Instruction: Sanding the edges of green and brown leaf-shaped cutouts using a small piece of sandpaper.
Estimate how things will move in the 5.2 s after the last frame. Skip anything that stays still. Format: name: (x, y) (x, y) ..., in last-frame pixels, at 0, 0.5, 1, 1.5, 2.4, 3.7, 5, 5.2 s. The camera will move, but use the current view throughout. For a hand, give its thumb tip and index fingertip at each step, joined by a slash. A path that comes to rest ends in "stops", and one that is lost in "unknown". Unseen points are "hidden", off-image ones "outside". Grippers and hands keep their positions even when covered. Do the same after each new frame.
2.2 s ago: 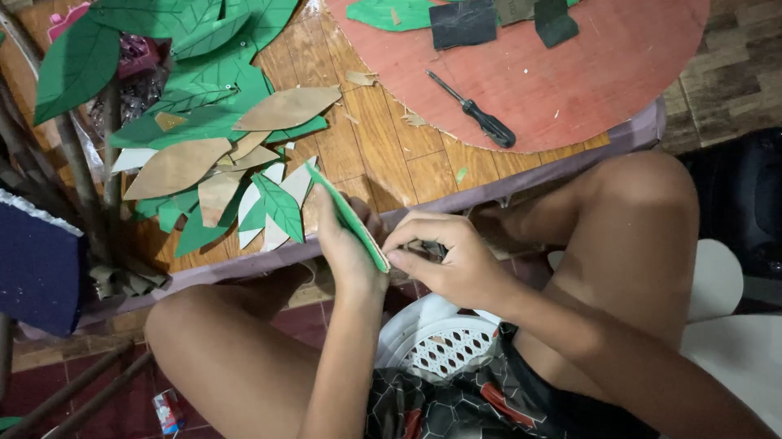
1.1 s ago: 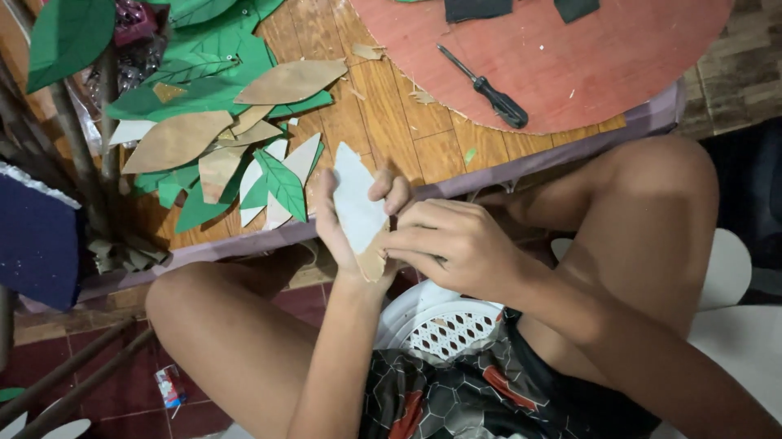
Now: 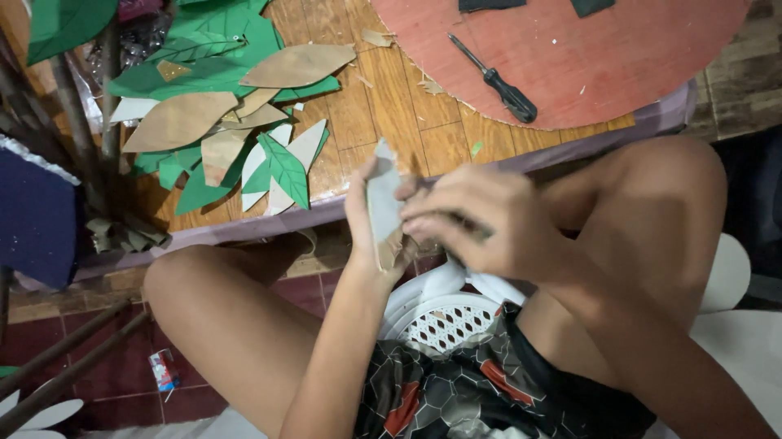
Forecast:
green leaf cutout with white and brown back: (384, 205) (387, 209) (405, 218) (393, 211) (367, 216) (389, 208) (357, 185) (427, 176)
small dark sandpaper scrap: (470, 227) (481, 215) (491, 204) hidden hidden hidden (459, 198) (473, 194)
left hand: (365, 143)/(391, 177) (366, 159)/(391, 192) (399, 166)/(420, 209) (373, 158)/(395, 195) (335, 171)/(367, 206) (367, 159)/(395, 190) (359, 169)/(330, 172) (453, 191)/(422, 165)
right hand: (407, 222)/(409, 213) (396, 258)/(399, 256) (445, 188)/(442, 179) (402, 259)/(401, 263) (392, 253)/(395, 259) (387, 265)/(388, 260) (461, 154)/(426, 143) (473, 146)/(432, 139)

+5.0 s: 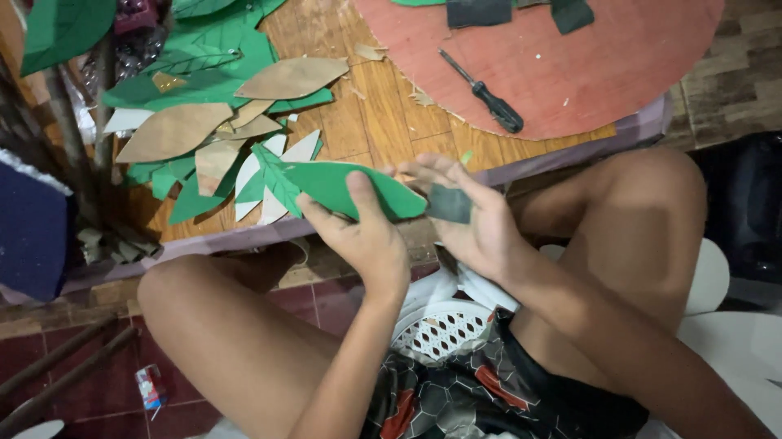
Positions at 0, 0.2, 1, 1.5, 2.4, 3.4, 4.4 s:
green leaf cutout with white and brown back: (351, 191) (415, 183) (420, 203) (404, 189) (406, 194) (133, 53) (133, 53)
small dark sandpaper scrap: (448, 204) (462, 200) (470, 189) (455, 197) (533, 129) hidden (550, 22)
black and brown sandpaper sheet: (479, 12) (479, 12) (479, 12) (479, 12) (479, 12) (479, 12) (513, 22)
left hand: (352, 176)/(323, 179) (443, 197)/(412, 172) (459, 193)/(450, 184) (438, 180)/(420, 176) (445, 188)/(421, 185) (455, 214)/(447, 212) (396, 183)/(386, 159)
right hand: (450, 161)/(416, 151) (461, 154)/(422, 148) (480, 139)/(431, 136) (461, 153)/(417, 145) (578, 63)/(555, 57) (496, 121)/(500, 126) (537, 25)/(495, 33)

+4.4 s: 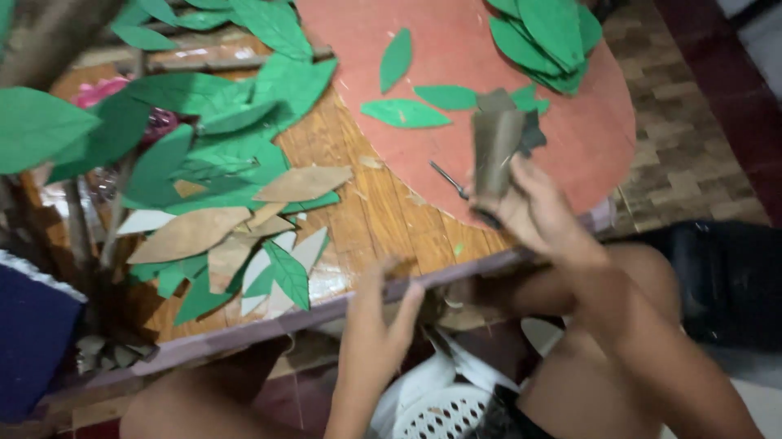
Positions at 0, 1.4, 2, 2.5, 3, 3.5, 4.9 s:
black and brown sandpaper sheet: (495, 155) (444, 308) (451, 316) (450, 315) (437, 310) (432, 311) (542, 226)
left hand: (417, 286)/(403, 262) (432, 277)/(438, 293) (456, 288)/(452, 287) (452, 290)/(447, 292) (428, 279)/(429, 289) (422, 280)/(424, 284) (374, 256)/(374, 256)
right hand: (514, 159)/(481, 161) (447, 287)/(432, 294) (458, 288)/(434, 286) (460, 284)/(436, 290) (439, 279)/(465, 305) (437, 281)/(442, 304) (550, 210)/(516, 233)

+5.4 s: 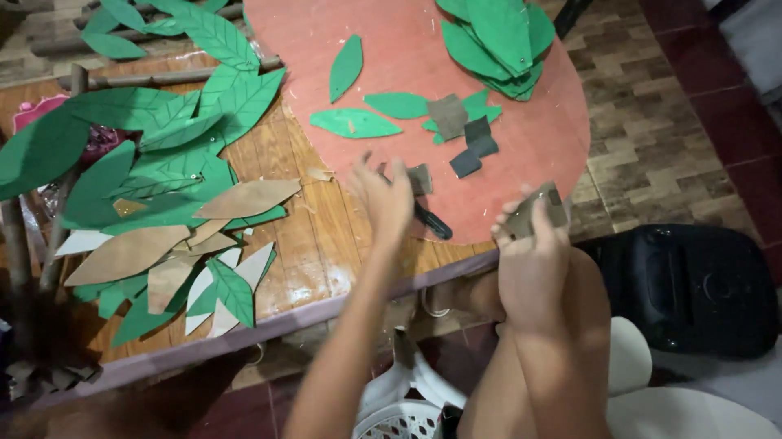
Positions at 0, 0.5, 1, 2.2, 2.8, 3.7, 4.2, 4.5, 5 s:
black and brown sandpaper sheet: (535, 212) (506, 198) (475, 222) (428, 269) hidden hidden hidden hidden hidden
bright green leaf cutout: (356, 123) (362, 128) (345, 227) (363, 315) (360, 327) (356, 308) (350, 323) (355, 329) (352, 333)
left hand: (401, 162)/(373, 154) (372, 146)/(342, 116) (330, 240)/(319, 245) (364, 304)/(376, 319) (361, 299)/(366, 332) (353, 285)/(370, 304) (351, 284)/(360, 316) (354, 290)/(362, 319) (356, 296)/(361, 322)
right hand: (540, 196)/(527, 192) (547, 189)/(489, 181) (513, 203)/(454, 205) (434, 272)/(422, 247) (376, 282)/(360, 276) (352, 310)/(328, 302) (389, 271)/(360, 256) (371, 330)/(339, 321) (379, 287)/(339, 276)

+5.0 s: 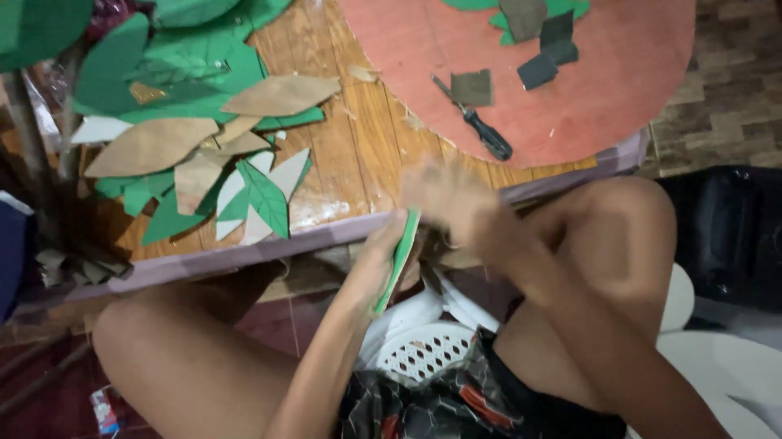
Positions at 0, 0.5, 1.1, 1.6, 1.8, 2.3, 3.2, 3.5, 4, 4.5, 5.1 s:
black and brown sandpaper sheet: hidden hidden hidden (457, 171) (451, 179) (462, 180) (460, 180) (452, 183) (446, 193) (434, 174) (452, 164)
bright green leaf cutout: (401, 250) (398, 237) (409, 251) (421, 242) (422, 240) (404, 232) (411, 243) (411, 239) (409, 242) (401, 237) (399, 232)
left hand: (406, 211)/(409, 240) (402, 210)/(402, 237) (414, 218)/(416, 248) (419, 215)/(427, 241) (411, 210)/(421, 236) (394, 217)/(417, 225) (422, 218)/(437, 239) (416, 215)/(429, 253) (424, 202)/(443, 231) (412, 210)/(428, 239) (414, 198)/(428, 238)
right hand: (441, 200)/(396, 183) (428, 230)/(391, 220) (473, 185)/(416, 177) (453, 173)/(441, 148) (465, 176)/(453, 160) (469, 180)/(460, 137) (446, 200)/(460, 184) (440, 205)/(467, 190) (431, 204)/(424, 173) (466, 177)/(422, 161) (450, 178)/(407, 158)

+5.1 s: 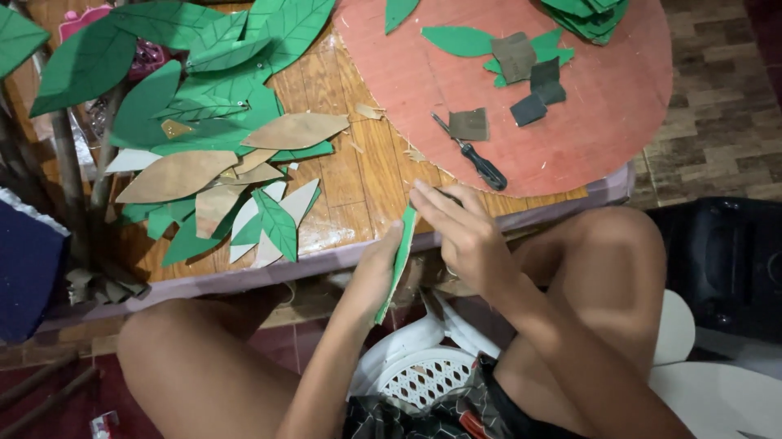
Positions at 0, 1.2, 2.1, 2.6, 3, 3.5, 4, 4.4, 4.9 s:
black and brown sandpaper sheet: (447, 198) (430, 240) (437, 213) (429, 223) (422, 232) (413, 237) (442, 228) (478, 217) (510, 217)
bright green leaf cutout: (400, 259) (400, 263) (405, 266) (396, 260) (403, 269) (393, 263) (362, 248) (353, 245) (315, 242)
left hand: (414, 227)/(427, 265) (406, 233)/(411, 272) (410, 229)/(410, 264) (400, 234)/(399, 269) (402, 234)/(413, 271) (393, 235)/(410, 270) (355, 216)/(358, 263) (346, 213)/(348, 259) (308, 203)/(319, 245)
right hand: (445, 209)/(407, 191) (416, 249)/(396, 237) (400, 212)/(417, 202) (405, 297)/(380, 300) (417, 263)/(391, 248) (400, 292)/(386, 249) (475, 221)/(443, 210) (483, 238)/(428, 221) (508, 228)/(446, 216)

